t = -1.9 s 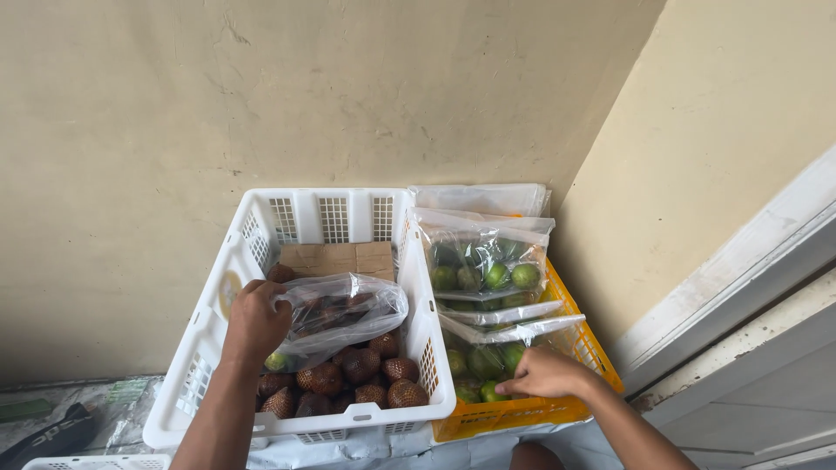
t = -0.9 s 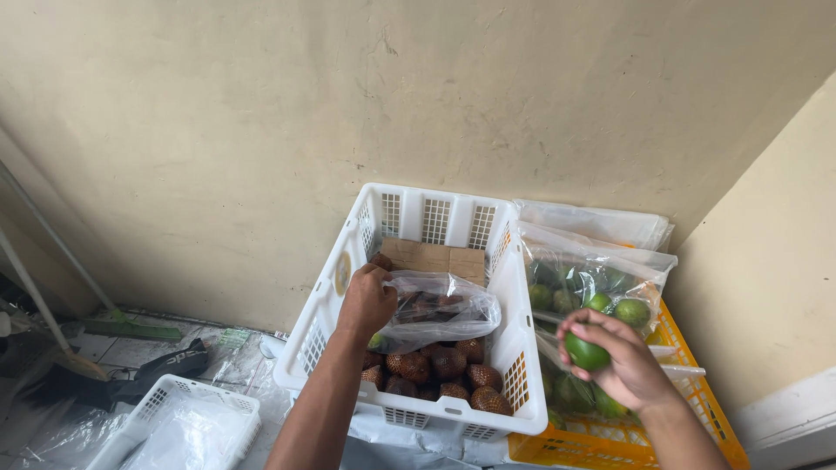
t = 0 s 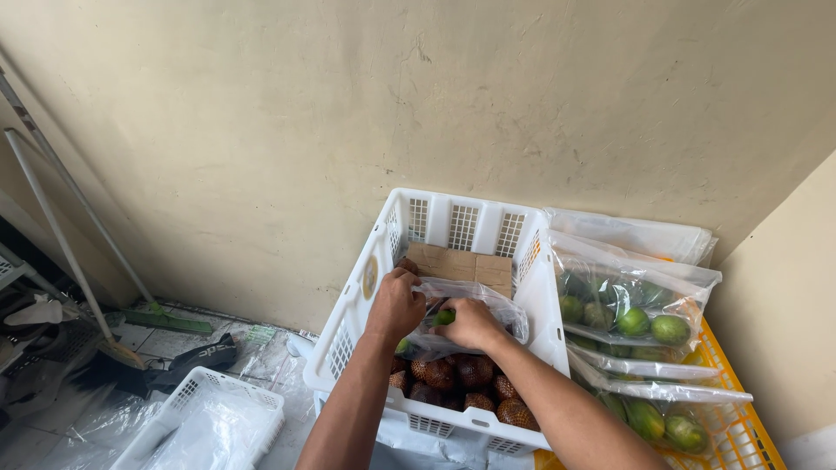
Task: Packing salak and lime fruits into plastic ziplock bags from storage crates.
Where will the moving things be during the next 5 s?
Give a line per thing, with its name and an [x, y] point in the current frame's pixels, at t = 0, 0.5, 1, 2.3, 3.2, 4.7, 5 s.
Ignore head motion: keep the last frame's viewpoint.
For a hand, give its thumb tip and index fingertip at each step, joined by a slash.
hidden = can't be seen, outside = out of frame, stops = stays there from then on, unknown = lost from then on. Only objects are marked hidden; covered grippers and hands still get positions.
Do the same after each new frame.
green lime: [444, 316] [431, 327] [431, 327] [430, 331] [432, 338] stops
left hand: [415, 295]/[421, 287] [414, 295]/[420, 288] [413, 295]/[418, 287] [411, 293]/[418, 283] [399, 287]/[399, 278] stops
right hand: [432, 334]/[439, 316] [445, 326]/[437, 323] [452, 316]/[440, 318] [526, 263]/[522, 257] [589, 437]/[604, 434] [470, 309]/[466, 298] [492, 298]/[498, 273]

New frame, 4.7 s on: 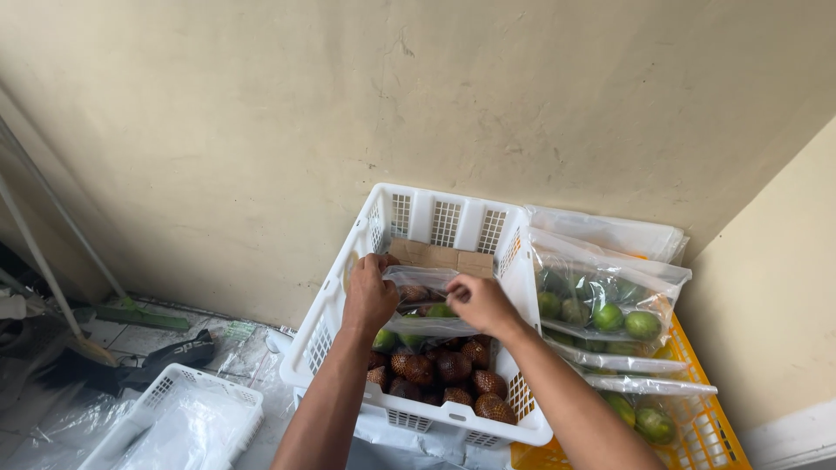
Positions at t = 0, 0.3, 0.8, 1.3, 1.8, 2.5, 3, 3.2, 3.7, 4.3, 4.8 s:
clear ziplock bag of fruit: [428, 308] [430, 306] [429, 297] [432, 289] [437, 293] [435, 287] [432, 283] [435, 282] [434, 290] [444, 304] [446, 311]
green lime: [413, 337] [412, 335] [411, 330] [413, 313] stops
green lime: [440, 313] [437, 312] [440, 316] [443, 316] [454, 311] [451, 312] [457, 312] [455, 314] stops
left hand: [383, 288]/[383, 269] [385, 286]/[381, 271] [380, 295]/[366, 299] [376, 271]/[371, 273] [359, 275]/[366, 278] [364, 261]/[361, 251] [359, 259]/[358, 250] [355, 272]/[356, 251] [363, 294]/[361, 270] [356, 279]/[362, 287] [364, 302]/[363, 286]
right hand: [450, 304]/[447, 294] [473, 294]/[479, 269] [475, 281]/[476, 271] [487, 273]/[489, 248] [513, 278]/[510, 265] [512, 272]/[500, 261] [508, 261]/[501, 254] [517, 264]/[504, 253] [510, 281]/[507, 251] [542, 293]/[528, 289] [534, 313]/[526, 284]

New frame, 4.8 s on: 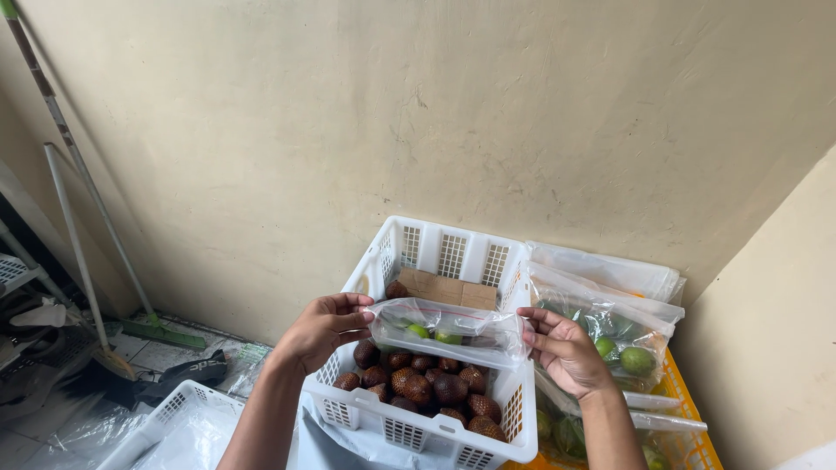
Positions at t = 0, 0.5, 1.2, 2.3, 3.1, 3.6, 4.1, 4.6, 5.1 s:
clear ziplock bag of fruit: [444, 332] [447, 327] [451, 334] [459, 339] [461, 326] [456, 327] [472, 325] [475, 326] [467, 329]
green lime: [415, 336] [415, 341] [416, 353] [415, 348] [418, 357] [420, 355] [426, 358] stops
green lime: [448, 337] [448, 342] [443, 346] [441, 341] [450, 351] [456, 350] [462, 361] stops
left hand: [371, 318]/[371, 305] [353, 309]/[347, 329] [378, 307]/[375, 309] [388, 330]/[380, 338] [384, 313]/[371, 309] [354, 295]/[355, 308] [388, 298]/[378, 304] [370, 295]/[375, 302] [332, 286]/[352, 269]
right hand: [526, 339]/[520, 312] [546, 330]/[533, 321] [540, 340]/[541, 338] [537, 343]/[541, 347] [558, 329]/[550, 303] [573, 310]/[570, 318] [584, 317]/[588, 308] [622, 319]/[608, 300] [619, 328]/[601, 341]

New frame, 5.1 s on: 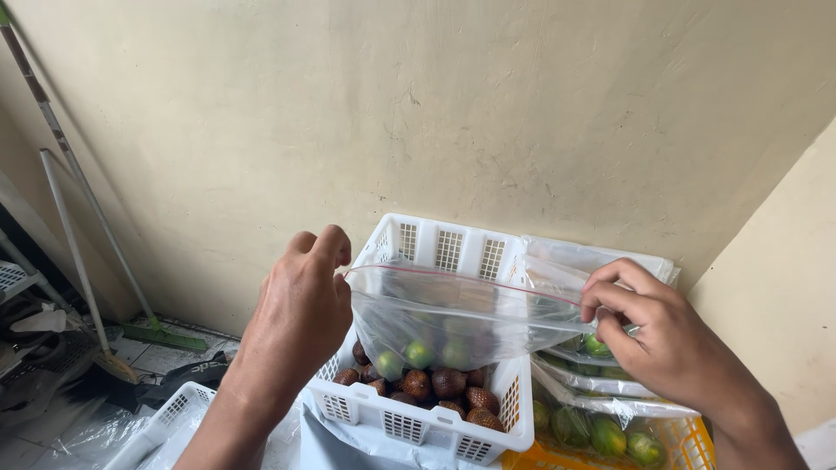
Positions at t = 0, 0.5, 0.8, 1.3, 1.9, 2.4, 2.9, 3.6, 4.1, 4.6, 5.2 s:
clear ziplock bag of fruit: [457, 321] [462, 340] [452, 338] [444, 320] [435, 300] [438, 295] [435, 300] [436, 312] [437, 323] stops
left hand: [323, 282]/[343, 265] [343, 332]/[338, 337] [335, 322]/[335, 328] [336, 261]/[341, 244] [344, 264]/[341, 257] [349, 248]/[336, 232] [359, 259]/[364, 237] [345, 259]/[346, 244] [360, 298]/[365, 274] [341, 284]/[355, 282] [356, 292]/[363, 290]
right hand: [606, 317]/[589, 330] [596, 326]/[603, 328] [596, 308]/[582, 283] [564, 286]/[555, 272] [532, 274]/[526, 274] [537, 252]/[544, 246] [537, 272]/[539, 241] [553, 260]/[560, 247] [541, 290]/[536, 273] [552, 287]/[540, 276] [542, 292]/[532, 293]

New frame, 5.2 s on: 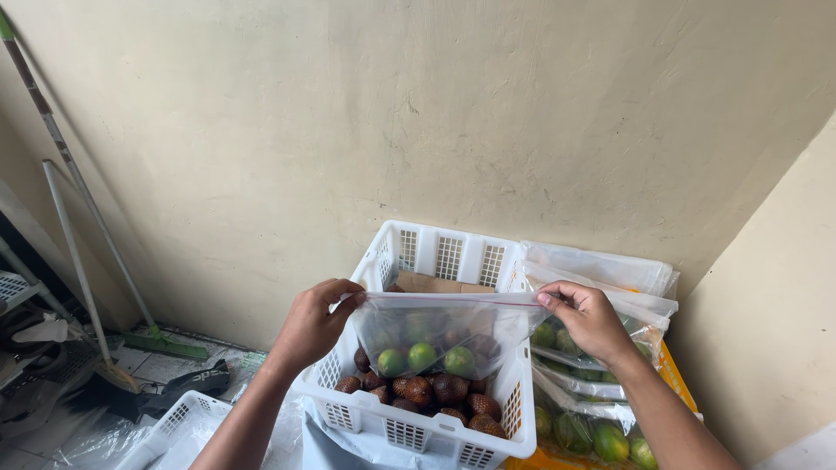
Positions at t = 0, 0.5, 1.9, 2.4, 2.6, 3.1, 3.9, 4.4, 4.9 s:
clear ziplock bag of fruit: [441, 334] [438, 340] [445, 356] [443, 353] [440, 353] [442, 347] stops
green lime: [422, 356] [421, 356] hidden [423, 359] [422, 360] [424, 357] [420, 340] [422, 334] [422, 334]
left hand: [359, 297]/[366, 295] [357, 318]/[365, 301] [431, 357]/[417, 344] [419, 334]/[419, 329] [425, 351]/[415, 333] [415, 338]/[419, 326] [449, 356]/[419, 324] stops
right hand: [543, 296]/[533, 297] [534, 321]/[528, 310] [465, 356]/[460, 345] [471, 330]/[452, 320] [459, 351]/[455, 336] [474, 328]/[449, 322] [430, 337]/[442, 319] stops

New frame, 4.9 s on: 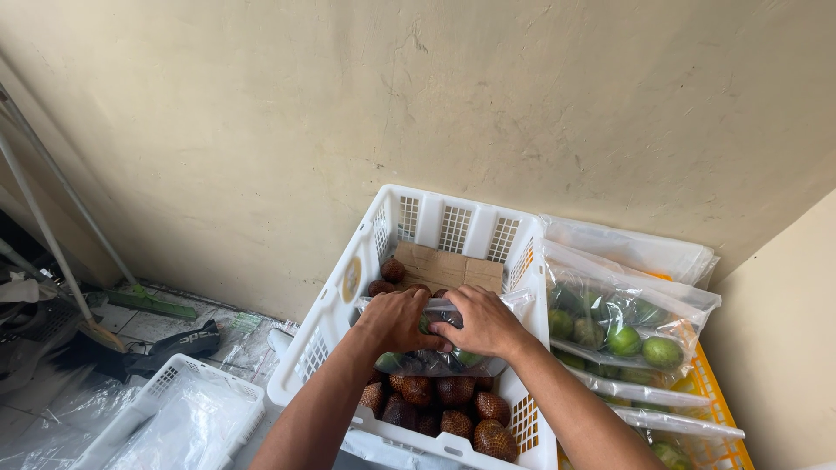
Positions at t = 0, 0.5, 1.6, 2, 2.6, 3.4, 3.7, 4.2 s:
clear ziplock bag of fruit: [441, 337] [439, 336] [438, 333] [442, 320] [450, 314] [446, 287] [454, 271] [426, 285]
green lime: [423, 324] [414, 348] [414, 332] [415, 352] [415, 366] [412, 357] [411, 343] [413, 339]
green lime: [470, 358] [466, 357] [467, 350] [469, 357] [473, 369] [472, 361] [470, 350] [464, 331]
left hand: [448, 350]/[421, 308] [446, 346]/[418, 309] [411, 314]/[411, 286] [406, 286]/[418, 261] [400, 273]/[419, 230] [381, 242]/[340, 208] [384, 297]/[385, 298] [358, 274]/[366, 277]
right hand: [432, 327]/[444, 301] [439, 322]/[453, 311] [471, 311]/[468, 298] [497, 290]/[501, 274] [579, 262]/[555, 233] [578, 185]/[589, 170] [512, 304]/[523, 267] [484, 309]/[487, 285]

